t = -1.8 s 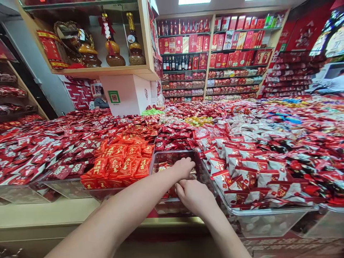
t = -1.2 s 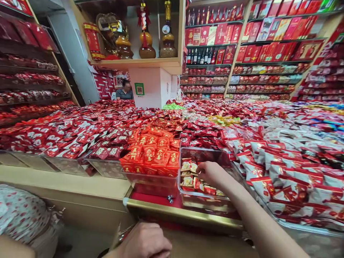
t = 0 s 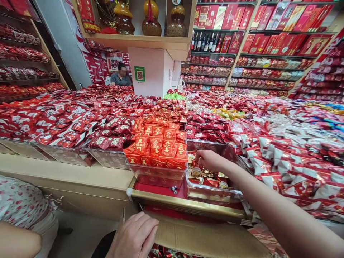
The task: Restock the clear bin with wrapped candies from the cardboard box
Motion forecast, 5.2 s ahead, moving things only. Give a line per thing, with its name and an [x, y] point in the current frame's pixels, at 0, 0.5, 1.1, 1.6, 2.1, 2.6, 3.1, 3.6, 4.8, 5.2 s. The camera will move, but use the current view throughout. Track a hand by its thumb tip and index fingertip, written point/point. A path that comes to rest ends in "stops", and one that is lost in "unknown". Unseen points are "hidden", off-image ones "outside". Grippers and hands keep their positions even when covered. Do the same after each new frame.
red and gold wrapped candy: hidden [191, 158] [191, 159] [191, 173] [191, 173] [191, 174] [192, 174] [192, 174] hidden hidden
right hand: [201, 162]/[197, 162] [193, 167]/[193, 163] [195, 170]/[194, 168] [198, 178]/[198, 180] [199, 180]/[197, 178] [196, 178]/[197, 179] [209, 173]/[205, 174] [208, 183]/[201, 182] [208, 181]/[207, 183] [208, 178]/[210, 181]

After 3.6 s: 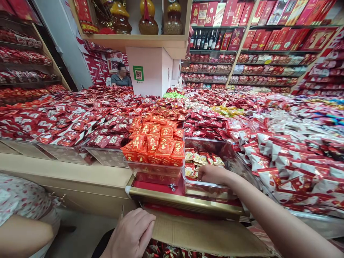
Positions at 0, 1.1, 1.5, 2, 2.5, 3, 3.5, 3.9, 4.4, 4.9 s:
right hand: [205, 180]/[199, 180] [205, 178]/[205, 180] [206, 175]/[208, 178] [202, 166]/[203, 169] [197, 164]/[196, 166] [191, 169]/[197, 174] [199, 178]/[204, 183] [201, 180]/[200, 184] [199, 173]/[193, 165] [208, 177]/[204, 180]

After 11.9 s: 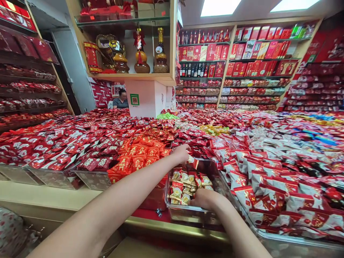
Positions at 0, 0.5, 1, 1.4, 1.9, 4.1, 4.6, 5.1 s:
handful of red and gold wrapped candies: [192, 162] [197, 171] [202, 181] [206, 181] [206, 177] hidden hidden hidden

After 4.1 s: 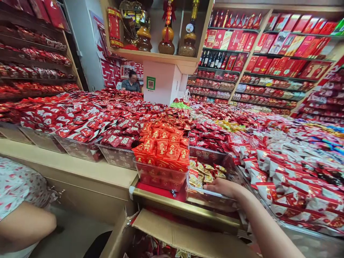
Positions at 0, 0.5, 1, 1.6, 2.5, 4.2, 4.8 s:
handful of red and gold wrapped candies: hidden hidden [216, 169] [202, 164] [202, 165] hidden hidden
right hand: [203, 188]/[213, 198] [203, 187]/[216, 194] [205, 186]/[203, 186] [206, 184]/[208, 189] [205, 183]/[207, 188] [213, 187]/[207, 190] [223, 188]/[216, 184]

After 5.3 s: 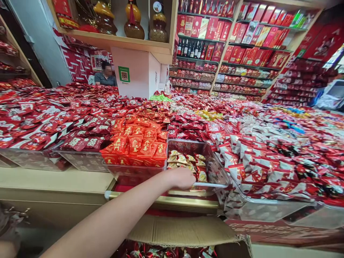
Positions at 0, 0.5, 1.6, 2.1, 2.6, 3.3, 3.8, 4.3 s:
left hand: [194, 181]/[192, 185] [193, 171]/[195, 173] [117, 233]/[124, 225] unknown

